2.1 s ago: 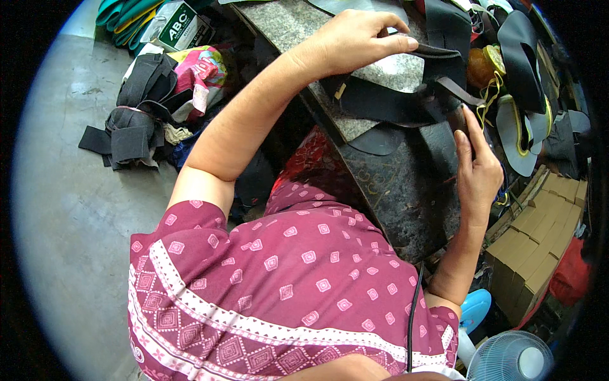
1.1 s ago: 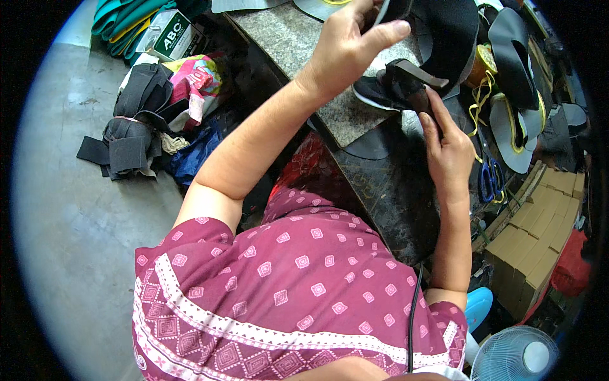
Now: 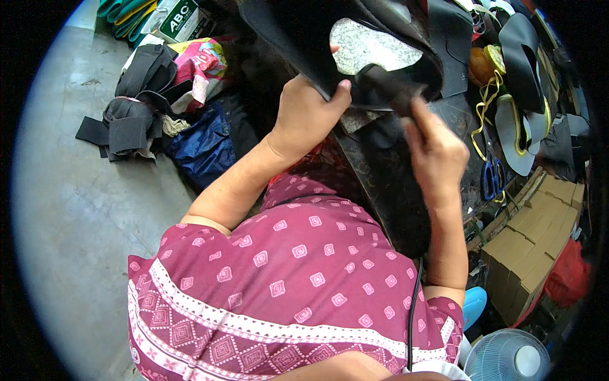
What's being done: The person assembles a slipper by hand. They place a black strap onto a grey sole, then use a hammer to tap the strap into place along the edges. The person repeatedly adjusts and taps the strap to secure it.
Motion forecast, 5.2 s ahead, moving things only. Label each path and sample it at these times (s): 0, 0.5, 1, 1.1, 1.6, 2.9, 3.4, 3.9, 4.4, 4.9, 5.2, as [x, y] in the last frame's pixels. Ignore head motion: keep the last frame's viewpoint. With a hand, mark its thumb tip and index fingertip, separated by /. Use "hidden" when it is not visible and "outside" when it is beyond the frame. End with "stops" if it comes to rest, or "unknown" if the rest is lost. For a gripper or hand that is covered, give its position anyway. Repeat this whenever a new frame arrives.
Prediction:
cobbler's hammer: [398, 95] [407, 91] [443, 84] [415, 90] [386, 95] [534, 30] [489, 67] [472, 80] [479, 65] [443, 55] [410, 65]
black leather shoe upper: [309, 43] [297, 45] [320, 46] [321, 48] [323, 53] [463, 81] [368, 102] [349, 93] [356, 84] [361, 75] [360, 86]
left hand: [344, 84]/[337, 49] [338, 79]/[325, 53] [343, 81]/[327, 53] [346, 81]/[330, 52] [329, 84]/[313, 59] [405, 35]/[395, 11] [373, 48]/[379, 22] [381, 38]/[388, 17] [360, 101]/[351, 23] [373, 99]/[366, 14] [376, 117]/[356, 29]
right hand: [424, 112]/[434, 83] [416, 117]/[424, 90] [439, 116]/[452, 90] [422, 118]/[433, 94] [401, 119]/[406, 91] [499, 82]/[497, 46] [495, 100]/[498, 74] [466, 103]/[466, 80] [483, 96]/[487, 68] [439, 89]/[442, 63] [428, 89]/[429, 66]

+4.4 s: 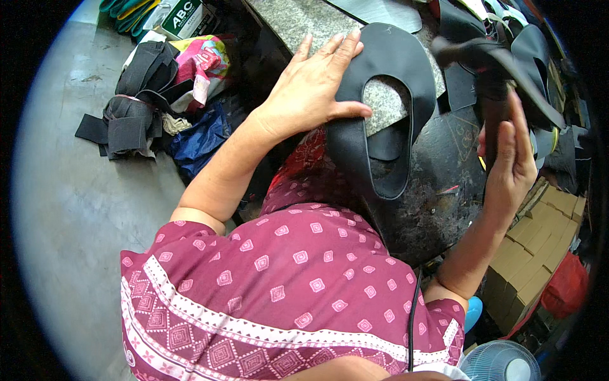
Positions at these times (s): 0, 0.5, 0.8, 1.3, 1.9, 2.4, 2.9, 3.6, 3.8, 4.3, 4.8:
cobbler's hammer: [492, 84] [455, 69] [420, 78] [434, 83] [397, 106] [458, 63] [474, 101] [420, 75] [432, 81] [429, 112] [458, 105]
black leather shoe upper: [362, 95] [367, 85] [365, 98] [363, 93] [399, 65] [397, 64] [402, 76] [387, 84] [390, 89] [393, 79] [392, 86]
left hand: [364, 112]/[359, 31] [378, 111]/[375, 20] [380, 131]/[364, 37] [385, 130]/[361, 27] [379, 130]/[363, 36] [367, 127]/[362, 43] [360, 103]/[357, 53] [372, 115]/[363, 45] [373, 119]/[364, 47] [360, 122]/[363, 48] [359, 126]/[363, 49]
right hand: [493, 117]/[500, 87] [448, 105]/[453, 77] [437, 105]/[439, 80] [451, 116]/[455, 88] [418, 123]/[422, 92] [470, 92]/[474, 68] [461, 127]/[470, 104] [445, 92]/[450, 69] [447, 110]/[452, 84] [444, 137]/[451, 115] [454, 137]/[460, 118]

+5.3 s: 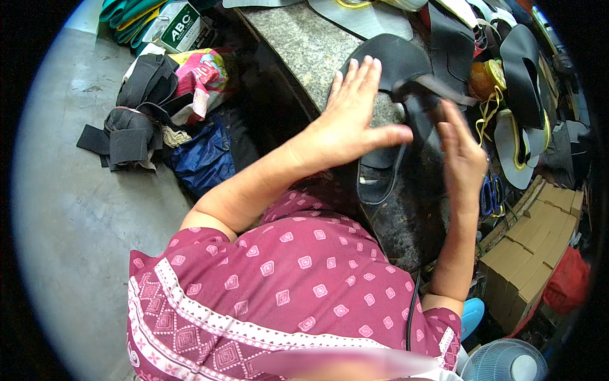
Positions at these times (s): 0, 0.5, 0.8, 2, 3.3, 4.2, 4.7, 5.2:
cobbler's hammer: [430, 101] [401, 99] [406, 97] [452, 166] [431, 118] [424, 107] [395, 90] [428, 99]
black leather shoe upper: [392, 76] [356, 105] [355, 105] [391, 78] [391, 78] [378, 80] [352, 96] [366, 78]
left hand: [401, 133]/[373, 60] [365, 139]/[354, 47] [363, 138]/[349, 45] [277, 58]/[269, 43] unknown
right hand: [449, 124]/[452, 104] [423, 112]/[426, 88] [419, 122]/[422, 97] [455, 186]/[469, 168] [440, 140]/[444, 122] [442, 125]/[447, 104] [411, 110]/[413, 83] [441, 128]/[447, 103]

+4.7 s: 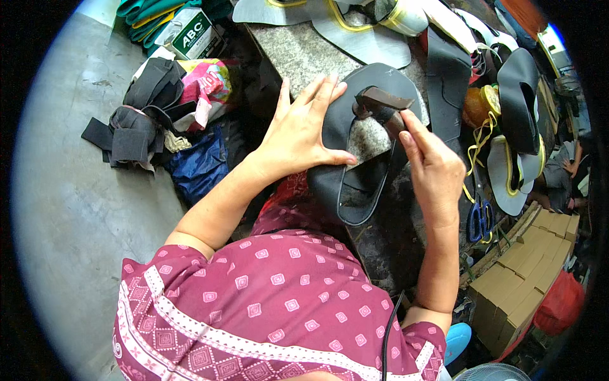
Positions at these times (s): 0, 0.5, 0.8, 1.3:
cobbler's hammer: [387, 114] [419, 125] [414, 140] [433, 113]
black leather shoe upper: [343, 119] [357, 102] [371, 99] [383, 111]
left hand: [353, 161]/[340, 83] [346, 156]/[332, 72] [343, 149]/[330, 70] [375, 166]/[354, 80]
right hand: [402, 134]/[406, 108] [430, 154]/[438, 129] [425, 161]/[434, 141] [432, 146]/[438, 122]

